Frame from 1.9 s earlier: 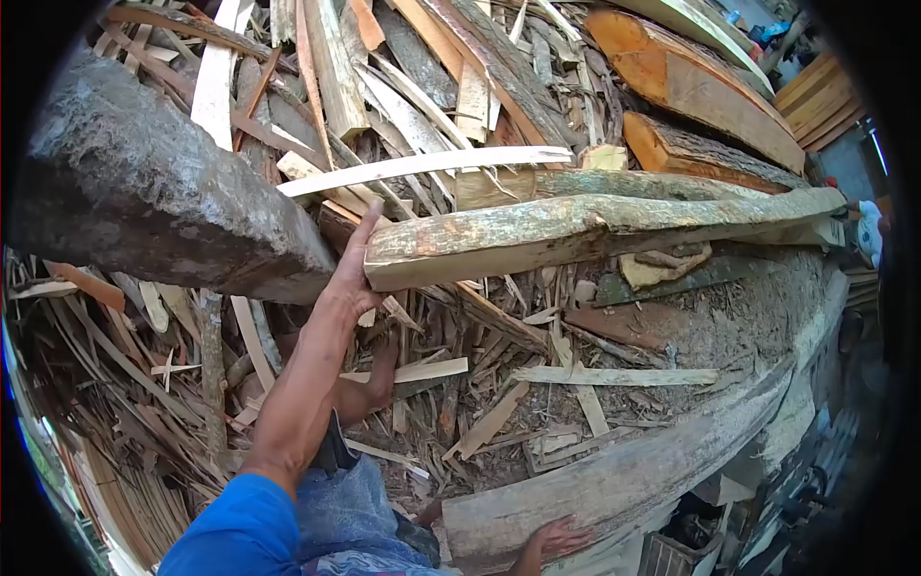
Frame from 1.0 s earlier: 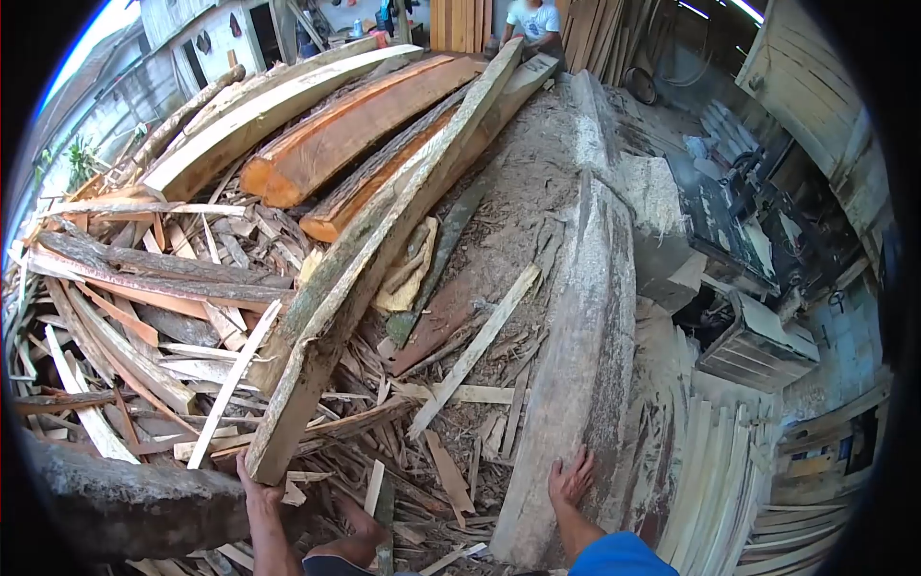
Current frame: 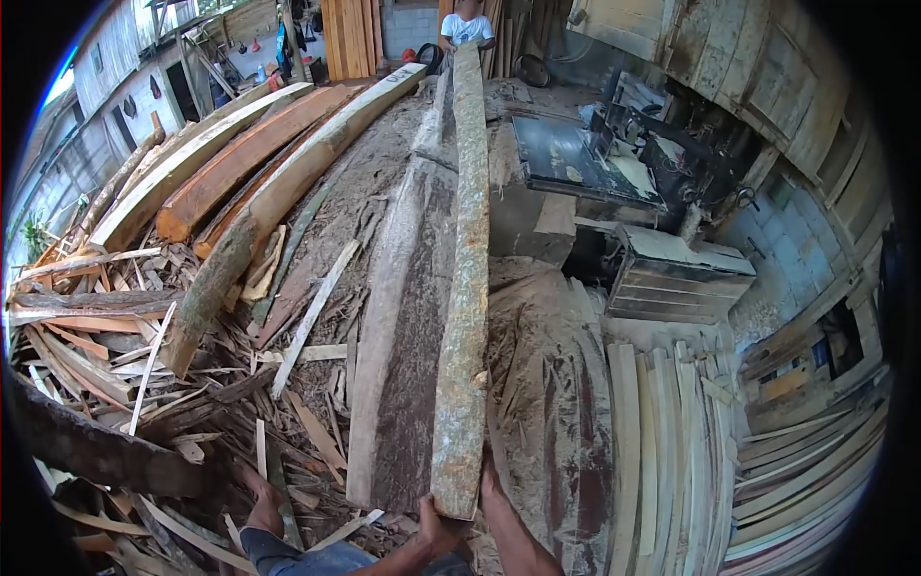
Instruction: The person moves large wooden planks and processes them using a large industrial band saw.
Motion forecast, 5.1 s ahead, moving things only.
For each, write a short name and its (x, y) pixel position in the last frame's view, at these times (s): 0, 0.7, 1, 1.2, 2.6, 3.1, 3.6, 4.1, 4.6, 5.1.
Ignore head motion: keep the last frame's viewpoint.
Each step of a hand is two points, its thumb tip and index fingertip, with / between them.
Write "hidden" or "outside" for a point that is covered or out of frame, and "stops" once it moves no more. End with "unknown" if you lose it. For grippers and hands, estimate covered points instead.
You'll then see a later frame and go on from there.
long bark-covered wooden plank: (469, 274) (610, 325) (603, 350) (607, 318) (559, 163) (557, 171) (555, 178) (577, 96) stops
left hand: (432, 493)/(462, 487) (588, 531)/(568, 517) (604, 532)/(583, 533) (599, 536)/(588, 547) (579, 356)/(574, 375) unknown
right hand: (488, 445)/(466, 447) (627, 471)/(611, 476) (626, 468)/(609, 480) (627, 468)/(613, 487) (577, 189)/(576, 170) unknown

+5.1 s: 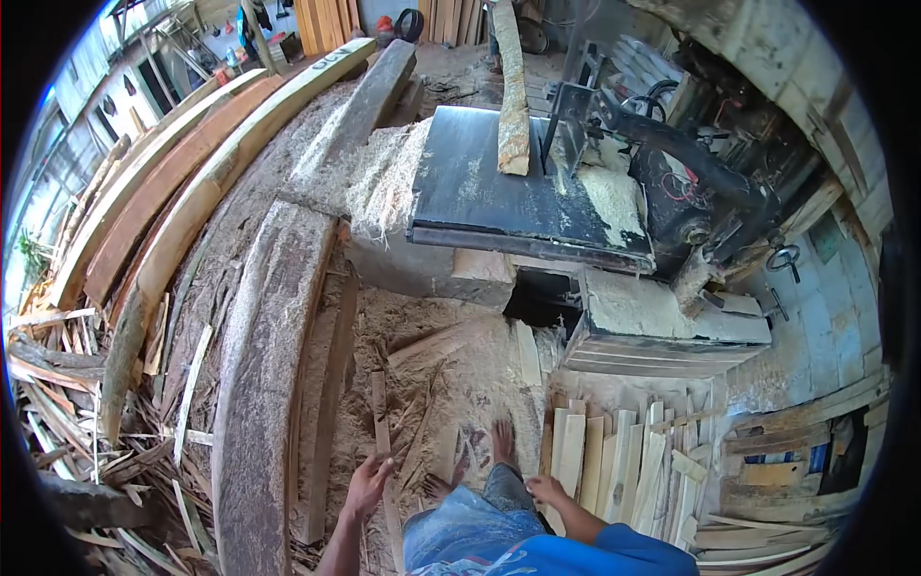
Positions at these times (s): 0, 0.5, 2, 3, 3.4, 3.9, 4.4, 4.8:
long bark-covered wooden plank: (512, 75) (512, 75) (512, 75) (531, 147) (536, 161) (543, 221) (549, 304) (548, 380)
left hand: (389, 462)/(390, 458) (454, 556)/(446, 553) (506, 422)/(501, 430) (530, 262)/(519, 273) (535, 321)/(525, 327) (531, 432)/(522, 431) (518, 528)/(511, 524) outside
right hand: (528, 482)/(531, 479) (593, 526)/(590, 523) (579, 383)/(577, 386) (564, 248)/(557, 260) (568, 303)/(552, 310) (571, 412)/(558, 405) (567, 518)/(554, 500) outside/(536, 567)

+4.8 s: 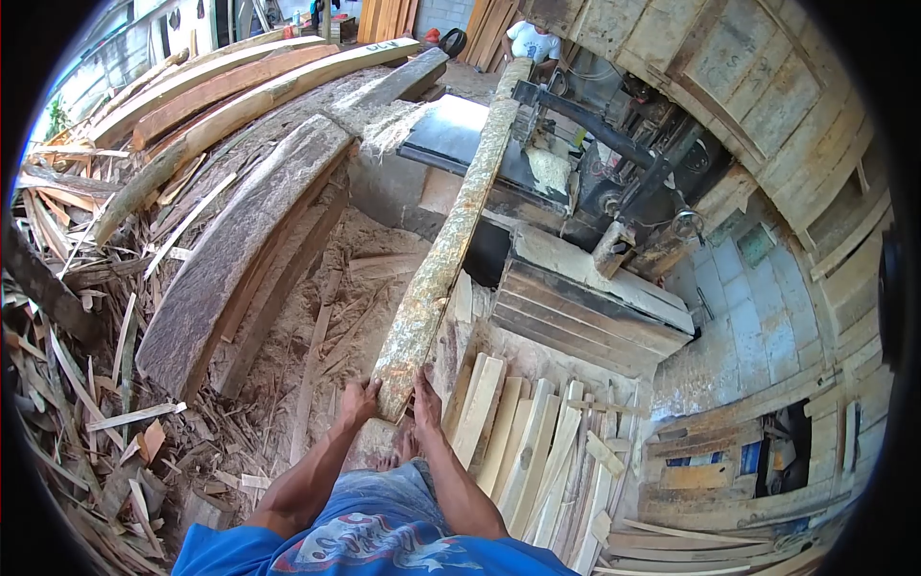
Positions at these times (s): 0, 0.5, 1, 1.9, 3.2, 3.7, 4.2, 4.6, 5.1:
long bark-covered wooden plank: (460, 223) (439, 290) (399, 396) (352, 546) outside outside hidden hidden hidden
left hand: (378, 381)/(375, 383) (349, 469)/(349, 465) (319, 543)/(322, 538) outside outside unknown
right hand: (418, 376)/(419, 373) (391, 464)/(394, 453) (356, 554)/(362, 537) outside outside unknown

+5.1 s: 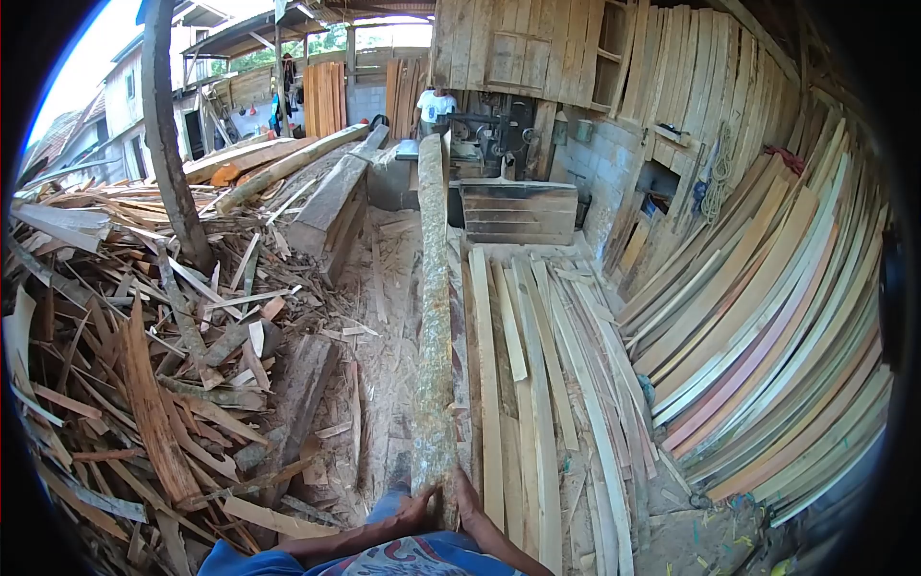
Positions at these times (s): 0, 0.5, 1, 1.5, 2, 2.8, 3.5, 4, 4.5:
long bark-covered wooden plank: (435, 288) (444, 269) (439, 220) (435, 182) (409, 185) hidden hidden hidden hidden
thin pale sawn wood slab: hidden (451, 163) (451, 163) (451, 163) (451, 163) (436, 353) (436, 316) hidden hidden
left hand: (437, 492)/(429, 489) (455, 460)/(458, 485) (442, 326)/(434, 349) (427, 228)/(426, 241) (388, 231)/(384, 242) (407, 282)/(412, 276) (449, 261)/(440, 273) unknown
right hand: (455, 468)/(448, 468) (467, 417)/(464, 426) (450, 295)/(451, 312) (431, 221)/(432, 234) (449, 281)/(451, 290) (444, 351)/(454, 350) (442, 301)/(460, 304) unknown

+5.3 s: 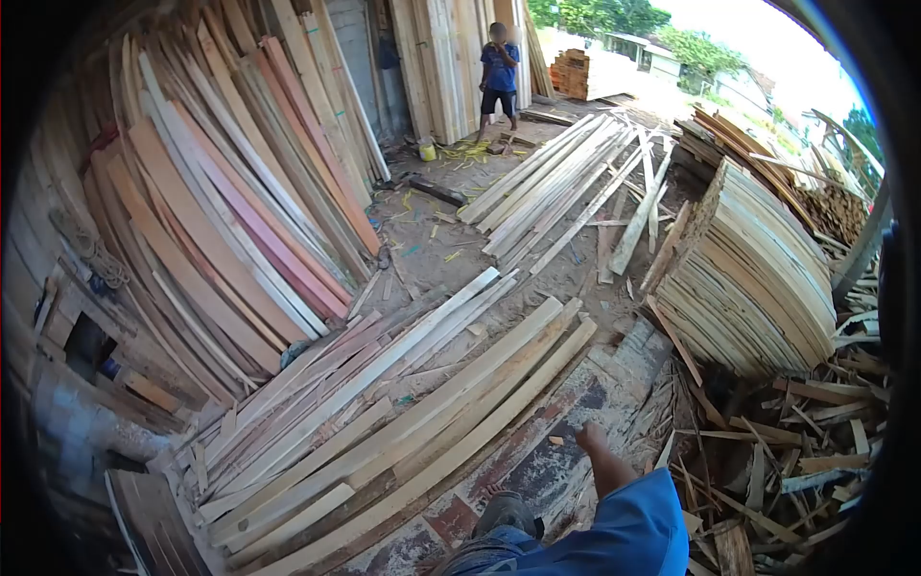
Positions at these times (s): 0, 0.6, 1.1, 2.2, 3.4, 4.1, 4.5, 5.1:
left hand: (347, 569)/(346, 570) outside outside outside outside unknown
right hand: (573, 435)/(580, 434) (341, 575)/(345, 575) outside outside outside unknown

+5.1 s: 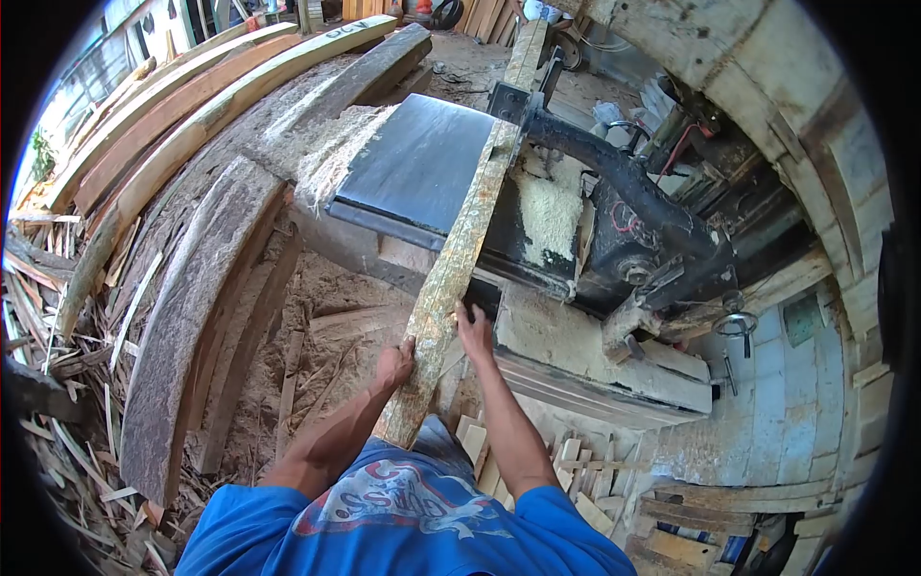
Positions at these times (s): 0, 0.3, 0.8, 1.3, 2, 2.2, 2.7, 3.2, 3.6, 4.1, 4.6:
long bark-covered wooden plank: (472, 223) (450, 291) (392, 457) outside outside outside hidden hidden hidden hidden hidden
left hand: (412, 338)/(401, 359) (389, 402)/(380, 415) (347, 511)/(345, 510) outside outside outside outside outside unknown
right hand: (460, 305)/(473, 301) (435, 377)/(434, 371) (383, 501)/(397, 479) outside outside outside outside unknown

